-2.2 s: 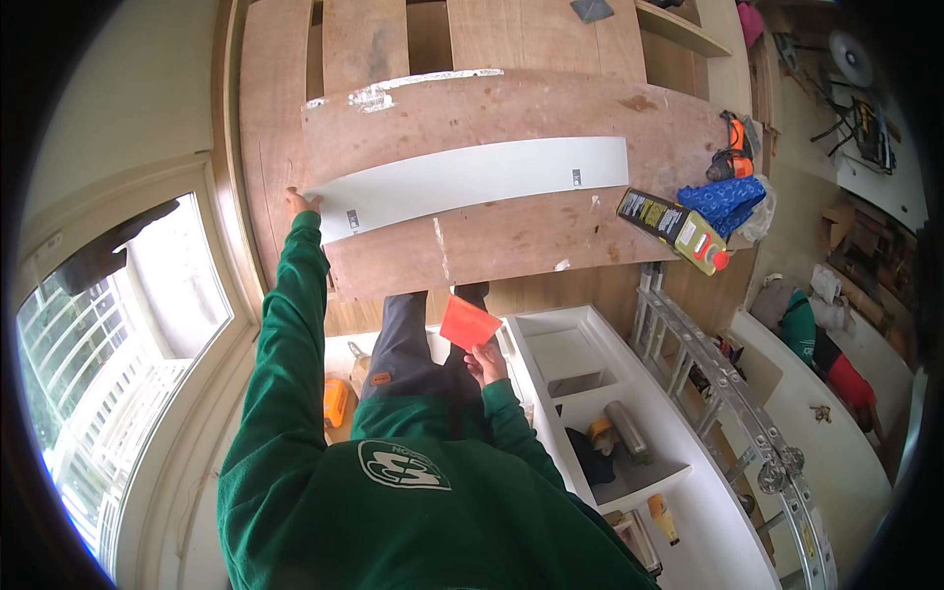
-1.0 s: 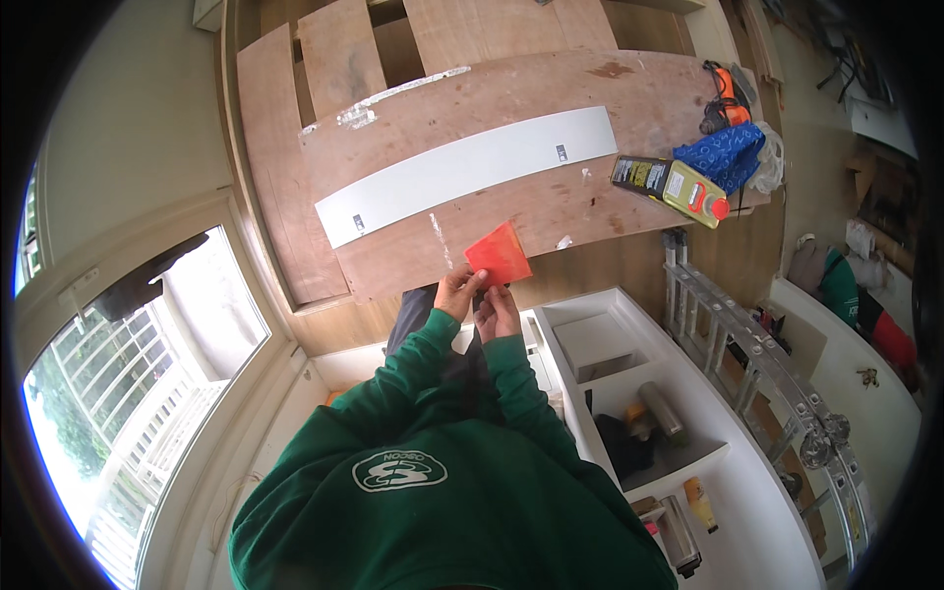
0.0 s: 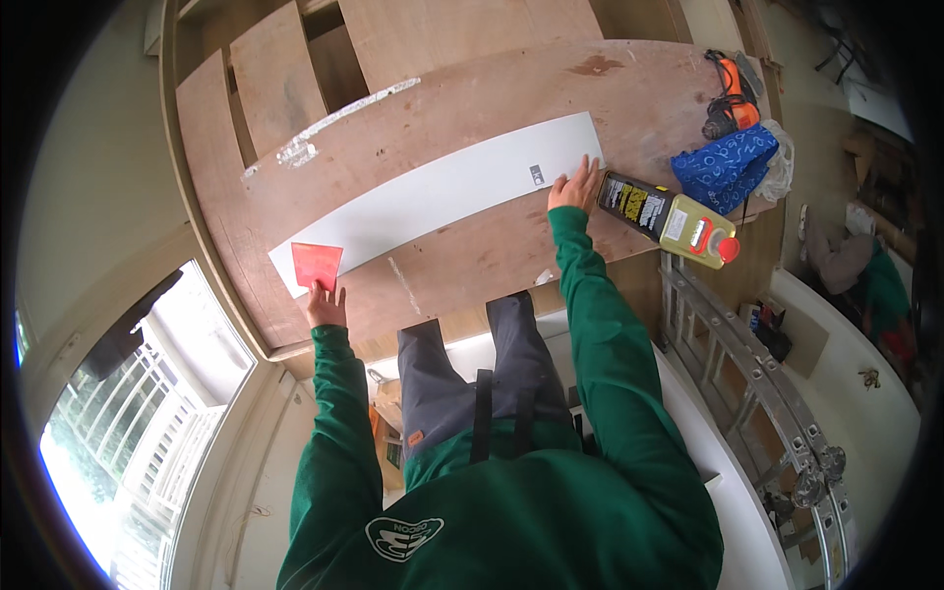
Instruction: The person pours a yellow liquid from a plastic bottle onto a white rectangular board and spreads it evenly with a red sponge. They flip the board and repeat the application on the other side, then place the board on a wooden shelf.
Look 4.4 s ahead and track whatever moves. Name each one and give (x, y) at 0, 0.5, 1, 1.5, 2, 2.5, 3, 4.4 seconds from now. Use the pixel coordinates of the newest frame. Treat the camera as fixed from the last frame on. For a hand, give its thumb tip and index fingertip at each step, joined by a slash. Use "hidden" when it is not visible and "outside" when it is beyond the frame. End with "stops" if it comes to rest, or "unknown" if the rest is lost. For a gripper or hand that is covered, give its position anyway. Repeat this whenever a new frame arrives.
red plastic spreader: (316, 265) (325, 269) (327, 272) (317, 297) (333, 309) (362, 272) (595, 281) (684, 350)
long white laminate strip: (431, 195) (431, 195) (431, 195) (431, 195) (411, 196) stops
left hand: (313, 283)/(316, 277) (313, 282)/(315, 279) (316, 285)/(319, 284) (307, 312)/(309, 307) (323, 321)/(325, 316) (351, 290)/(354, 285) (581, 310)/(586, 295) (589, 316)/(587, 312)
right hand: (564, 174)/(587, 153) (541, 156)/(559, 138) (471, 323)/(478, 321) (496, 197)/(494, 208) (484, 188)/(487, 198) (511, 279)/(526, 262) (593, 314)/(592, 297) (676, 370)/(673, 360)

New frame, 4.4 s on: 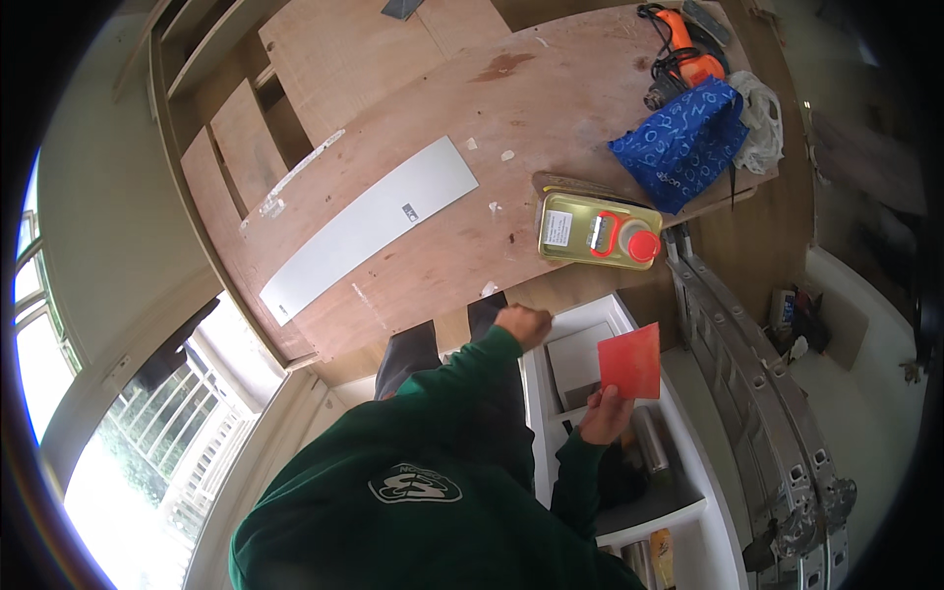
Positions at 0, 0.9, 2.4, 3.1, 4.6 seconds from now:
red plastic spreader: (630, 363) (691, 198) (667, 238) (658, 258) (659, 253)
gold and black adhesive can: (594, 227) (590, 215) (568, 211) (566, 214) (564, 226)
red screw cap: (643, 246) (645, 249) (620, 255) (608, 264) (488, 89)
left hand: (540, 324)/(539, 321) (617, 257)/(663, 248) (615, 260)/(596, 240) (589, 278)/(580, 247) (479, 85)/(471, 93)
right hand: (613, 386)/(620, 373) (676, 224)/(684, 207) (658, 250)/(662, 243) (647, 265)/(655, 257) (645, 264)/(652, 258)

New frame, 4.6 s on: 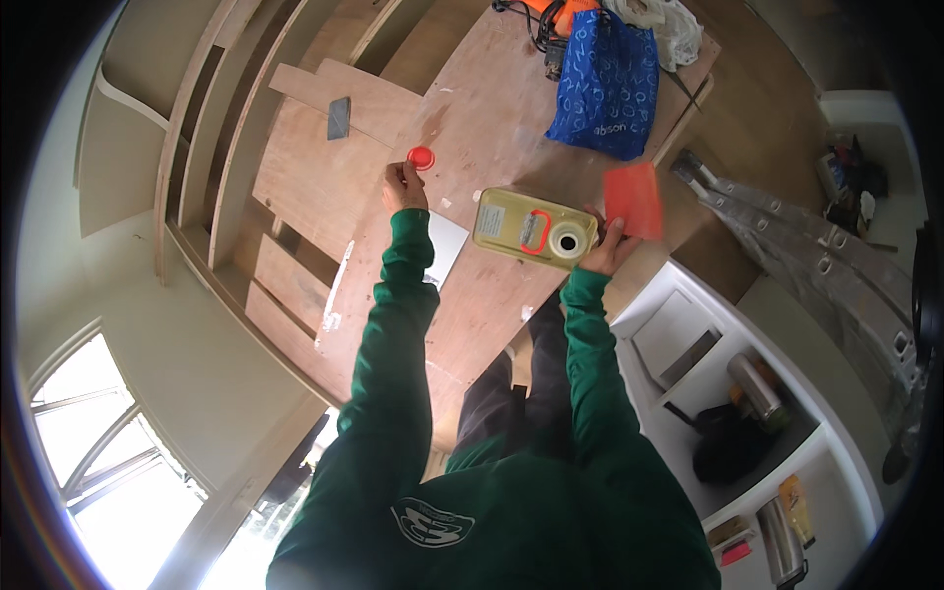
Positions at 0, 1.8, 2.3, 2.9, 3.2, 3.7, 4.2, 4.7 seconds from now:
red plastic spreader: (633, 201) (671, 214) (548, 266) (534, 294) (509, 270) (495, 283) (483, 278) (418, 272)
gold and black adhesive can: (534, 229) (526, 314) (376, 327) (390, 299) (390, 289) (379, 290) (378, 303) (353, 344)
red screw cap: (420, 158) (489, 171) stops
left hand: (408, 161)/(409, 169) (522, 350)/(480, 305) (402, 357)/(356, 333) (409, 331)/(369, 290) (404, 318)/(372, 275) (406, 310)/(371, 264) (408, 319)/(374, 275) (384, 356)/(352, 325)
right hand: (621, 219)/(634, 209) (686, 224)/(685, 210) (558, 266)/(569, 253) (541, 287)/(552, 275) (519, 266)/(528, 253) (502, 279)/(509, 266) (489, 281)/(488, 268) (438, 274)/(421, 269)

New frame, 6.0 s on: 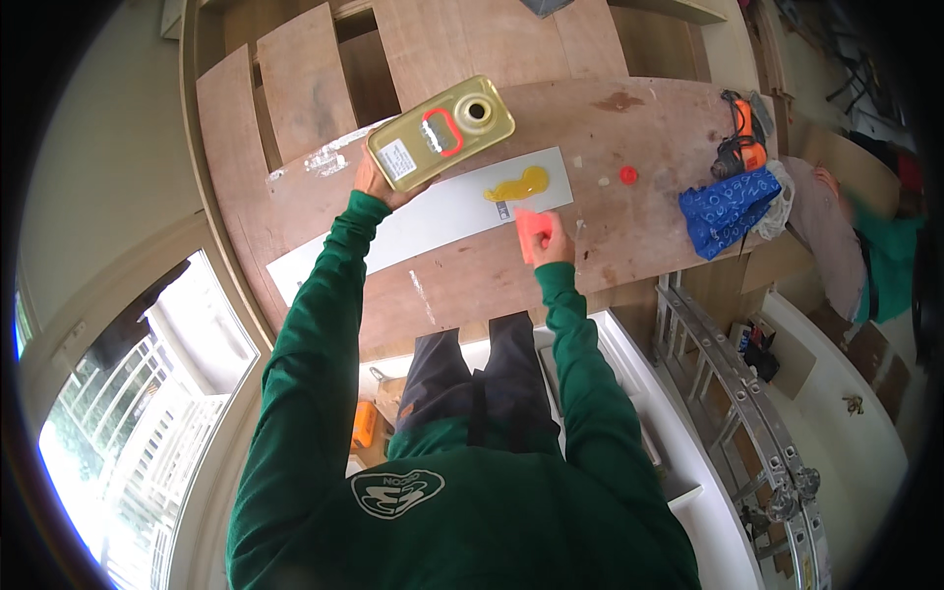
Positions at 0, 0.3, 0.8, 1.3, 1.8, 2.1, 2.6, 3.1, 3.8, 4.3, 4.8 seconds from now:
red plastic spreader: (533, 233) (524, 239) (561, 197) (558, 180) (542, 181) (556, 175) (563, 175) (550, 171) (569, 162) (571, 190) (576, 191)
left hand: (430, 174)/(411, 141) (425, 182)/(411, 153) (388, 253)/(356, 220) (405, 253)/(388, 202) (412, 253)/(400, 201) (412, 254)/(402, 189) (408, 251)/(407, 191) (409, 253)/(418, 182) (411, 255)/(419, 186) (415, 246)/(419, 186) (494, 228)/(473, 171)
right hand: (536, 232)/(545, 214) (532, 241)/(543, 227) (563, 208)/(574, 189) (560, 192)/(564, 176) (544, 196)/(545, 177) (558, 188)/(561, 170) (564, 185)/(571, 169) (553, 181)/(556, 165) (570, 172)/(576, 155) (573, 198)/(582, 184) (576, 195)/(584, 182)

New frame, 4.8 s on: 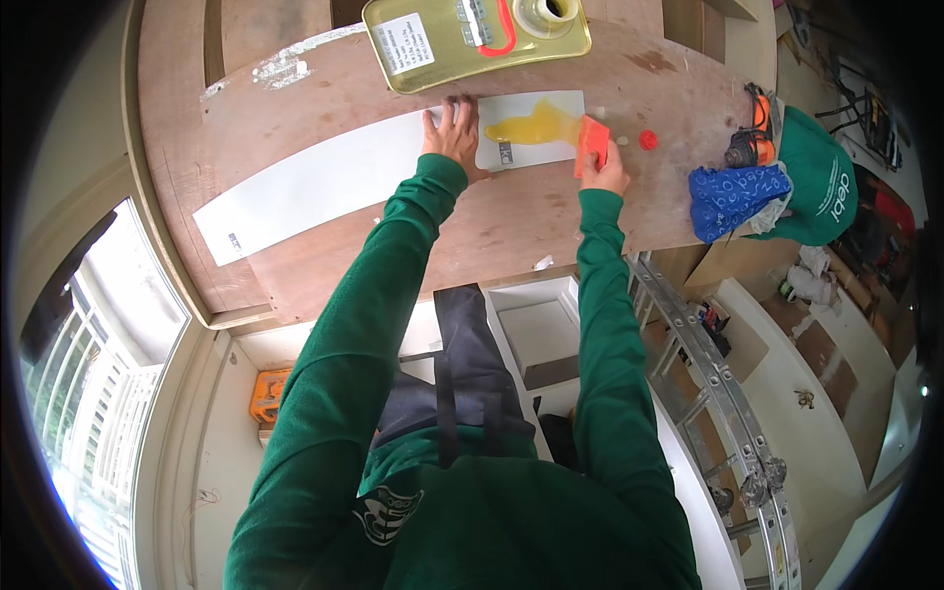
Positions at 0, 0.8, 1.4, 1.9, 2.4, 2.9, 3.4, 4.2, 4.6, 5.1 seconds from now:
red plastic spreader: (592, 145) (594, 118) (584, 158) (592, 160) (589, 151) (559, 163) (523, 168) (582, 129) (583, 122) (560, 111)
right hand: (591, 150)/(602, 136) (594, 129)/(602, 117) (584, 165)/(595, 150) (593, 164)/(605, 155) (588, 158)/(600, 144) (560, 172)/(573, 155) (528, 186)/(540, 165) (581, 138)/(592, 123) (585, 132)/(596, 115) (562, 123)/(568, 102)

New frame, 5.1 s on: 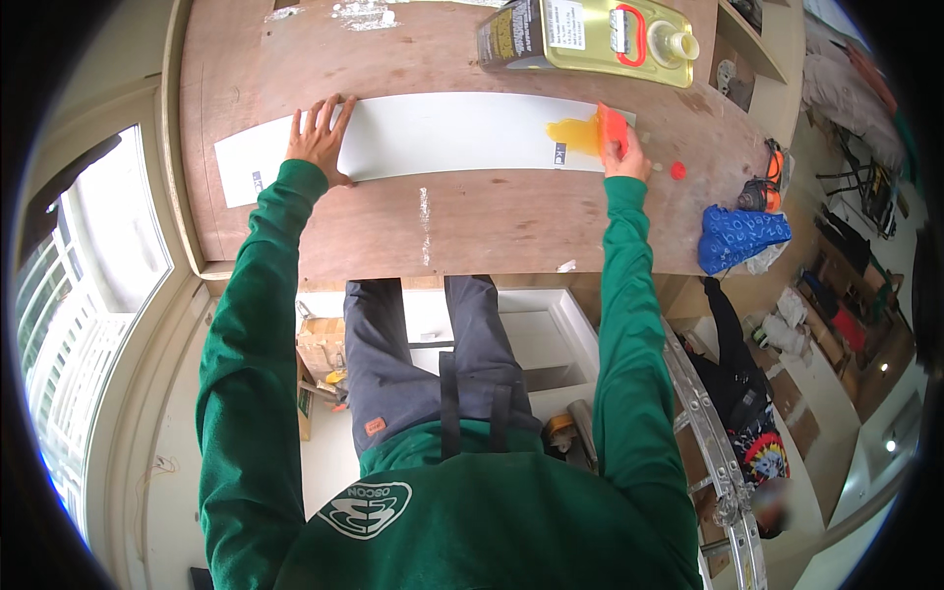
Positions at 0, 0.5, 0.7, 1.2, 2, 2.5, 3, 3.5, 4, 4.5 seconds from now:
red plastic spreader: (612, 128) (604, 128) (593, 124) (570, 123) (528, 116) (495, 110) (476, 107) (437, 104) (394, 106) (333, 119)
right hand: (612, 139)/(621, 122) (605, 141)/(613, 121) (597, 137)/(604, 116) (576, 133)/(581, 112) (535, 129)/(537, 106) (502, 123)/(504, 100) (481, 123)/(483, 96) (441, 120)/(444, 92) (396, 122)/(397, 94) (341, 133)/(334, 109)

